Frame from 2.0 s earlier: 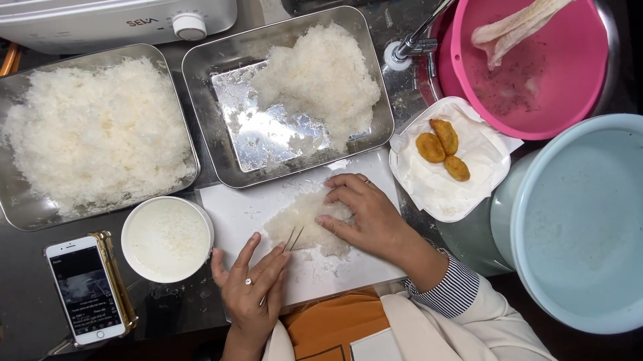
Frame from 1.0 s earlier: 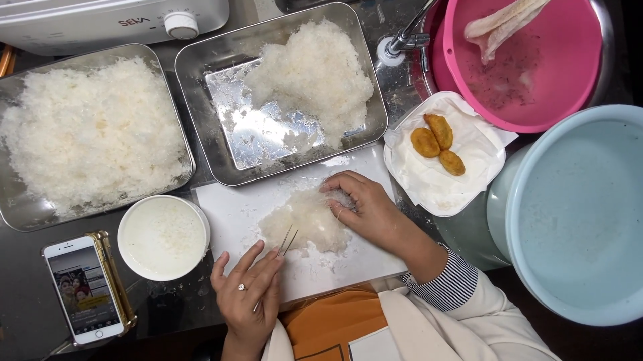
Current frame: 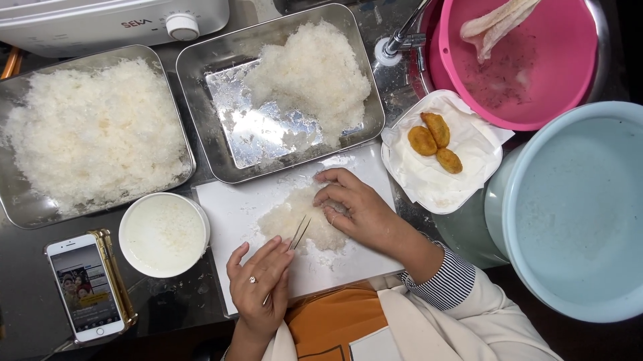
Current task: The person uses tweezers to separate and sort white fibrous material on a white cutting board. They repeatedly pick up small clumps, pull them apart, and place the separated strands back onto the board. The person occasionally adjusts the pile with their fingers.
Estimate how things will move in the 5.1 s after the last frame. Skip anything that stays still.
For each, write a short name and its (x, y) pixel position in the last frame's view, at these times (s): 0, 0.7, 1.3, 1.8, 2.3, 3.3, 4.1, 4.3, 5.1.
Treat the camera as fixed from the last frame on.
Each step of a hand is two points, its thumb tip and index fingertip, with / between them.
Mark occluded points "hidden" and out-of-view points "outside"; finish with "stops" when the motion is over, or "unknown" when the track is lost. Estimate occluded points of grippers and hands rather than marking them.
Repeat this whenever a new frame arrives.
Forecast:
metal tweezers: (289, 252) (297, 250) (296, 247) (295, 253) (282, 253) (281, 261) (285, 252) (285, 251) (285, 256)
left hand: (284, 265)/(292, 254) (291, 258)/(300, 248) (293, 256)/(300, 246) (289, 259)/(299, 251) (275, 263)/(285, 255) (273, 274)/(283, 264) (277, 262)/(286, 253) (277, 262)/(286, 252) (276, 268)/(286, 259)
right hand: (326, 209)/(316, 206) (329, 206)/(318, 200) (328, 206)/(319, 200) (319, 225)/(309, 204) (322, 210)/(323, 207) (320, 215)/(315, 206) (313, 222)/(313, 213) (313, 222)/(313, 213) (308, 230)/(307, 209)

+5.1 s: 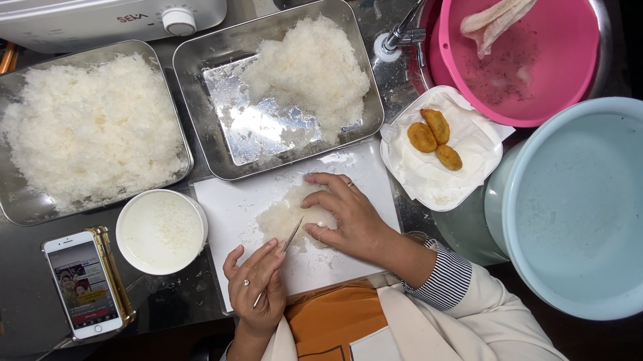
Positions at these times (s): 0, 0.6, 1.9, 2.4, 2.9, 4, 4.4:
metal tweezers: (282, 254) (282, 256) (180, 295) (175, 299) (207, 303) (283, 252) (285, 250)
left hand: (273, 265)/(283, 257) (272, 269)/(282, 259) (174, 306)/(177, 294) (168, 310)/(171, 299) (200, 316)/(208, 305) (277, 261)/(286, 253) (278, 260)/(288, 251)
right hand: (305, 227)/(305, 206) (307, 219)/(308, 219) (313, 217)/(306, 209) (310, 223)/(299, 208) (302, 241)/(289, 224) (317, 212)/(308, 200) (317, 211)/(309, 199)

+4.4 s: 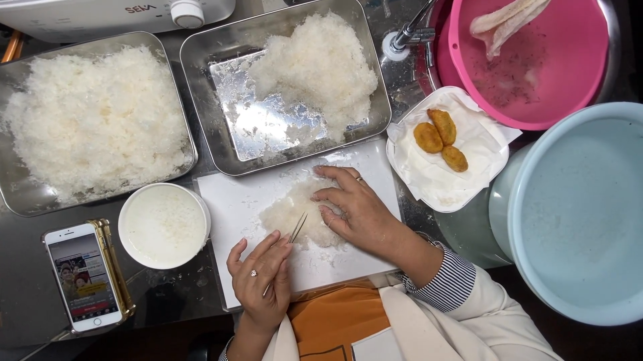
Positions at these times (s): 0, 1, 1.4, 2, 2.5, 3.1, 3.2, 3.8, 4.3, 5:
metal tweezers: (288, 247) (289, 250) (271, 258) (201, 289) (280, 261) (284, 256) (283, 256) (282, 257) (283, 255) (270, 260)
left hand: (282, 257)/(291, 248) (283, 257)/(292, 248) (263, 265)/(275, 257) (199, 301)/(202, 295) (273, 275)/(281, 263) (279, 266)/(287, 257) (279, 266)/(287, 257) (275, 268)/(285, 258) (277, 264)/(287, 255) (262, 269)/(274, 260)
right hand: (322, 209)/(313, 197) (307, 224)/(303, 207) (315, 212)/(318, 207) (305, 231)/(309, 208) (312, 226)/(311, 207) (313, 225)/(312, 206) (312, 226)/(311, 206) stops

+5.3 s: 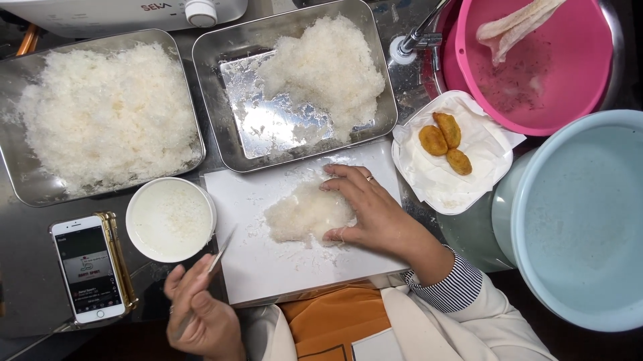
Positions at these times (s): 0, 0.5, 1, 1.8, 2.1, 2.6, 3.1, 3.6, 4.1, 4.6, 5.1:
metal tweezers: (211, 271) (181, 290) (284, 265) (277, 255) (268, 264) (287, 261) (291, 256) (291, 256) (287, 257) (265, 260) (174, 286)
left hand: (199, 292)/(207, 279) (174, 300)/(178, 288) (280, 277)/(285, 267) (274, 266)/(281, 258) (262, 277)/(268, 267) (280, 274)/(287, 263) (284, 268)/(292, 259) (283, 267)/(291, 258) (279, 270)/(287, 259) (258, 276)/(265, 263) (169, 300)/(169, 292)
right hand: (325, 240)/(322, 188) (321, 241)/(316, 189) (322, 225)/(317, 199) (323, 212)/(313, 200) (331, 209)/(319, 193) (330, 210)/(317, 196) (329, 211)/(317, 195) (327, 211)/(315, 195) (314, 228)/(307, 219) (331, 206)/(323, 205) (324, 209)/(315, 188)

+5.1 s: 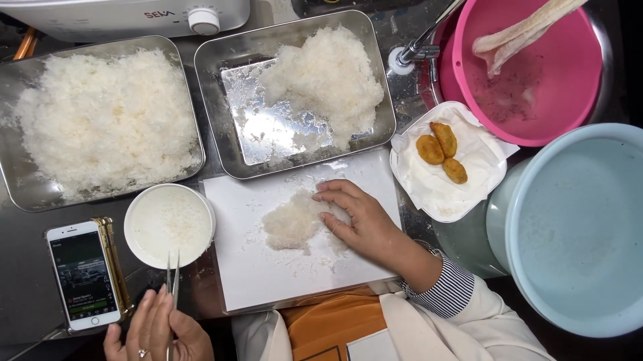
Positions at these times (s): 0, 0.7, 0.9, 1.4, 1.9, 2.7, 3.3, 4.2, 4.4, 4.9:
metal tweezers: (172, 295) (281, 245) (282, 249) (291, 244) (292, 245) (285, 256) (289, 256) (289, 255) (286, 258) (203, 281)
left hand: (167, 309)/(167, 300) (276, 256)/(284, 246) (277, 264)/(285, 253) (287, 257)/(295, 247) (286, 255)/(296, 247) (277, 267)/(286, 259) (281, 266)/(289, 257) (280, 266)/(289, 259) (278, 267)/(287, 260) (191, 305)/(198, 291)
right hand: (323, 217)/(315, 196) (320, 218)/(314, 197) (319, 218)/(313, 198) (319, 219)/(310, 200) (319, 219)/(308, 202) (318, 223)/(310, 200) (319, 219)/(317, 220) (319, 220)/(319, 220) (318, 220)/(318, 221) (324, 219)/(324, 214)

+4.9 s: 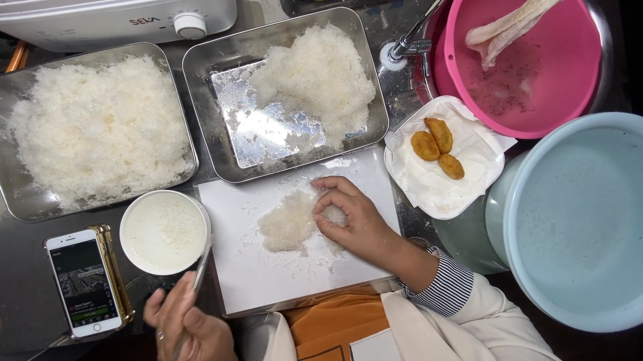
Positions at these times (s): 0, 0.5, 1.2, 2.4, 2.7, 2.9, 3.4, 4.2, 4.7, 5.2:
metal tweezers: (197, 286) (213, 300) (283, 259) (277, 262) (276, 261) (277, 261) (278, 260) (279, 259) (179, 292) (244, 275)
left hand: (185, 310)/(192, 296) (212, 310)/(217, 300) (278, 271)/(285, 261) (269, 273)/(278, 263) (269, 273)/(278, 262) (266, 273)/(277, 262) (270, 271)/(280, 261) (269, 271)/(279, 262) (177, 306)/(177, 288) (244, 287)/(244, 280)
right hand: (318, 219)/(317, 214) (310, 219)/(307, 209) (314, 216)/(313, 210) (308, 229)/(304, 220) (309, 225)/(307, 224) (309, 225)/(308, 224) (310, 225)/(309, 224) (312, 224)/(311, 223) (330, 206)/(317, 199) (334, 202)/(321, 193)

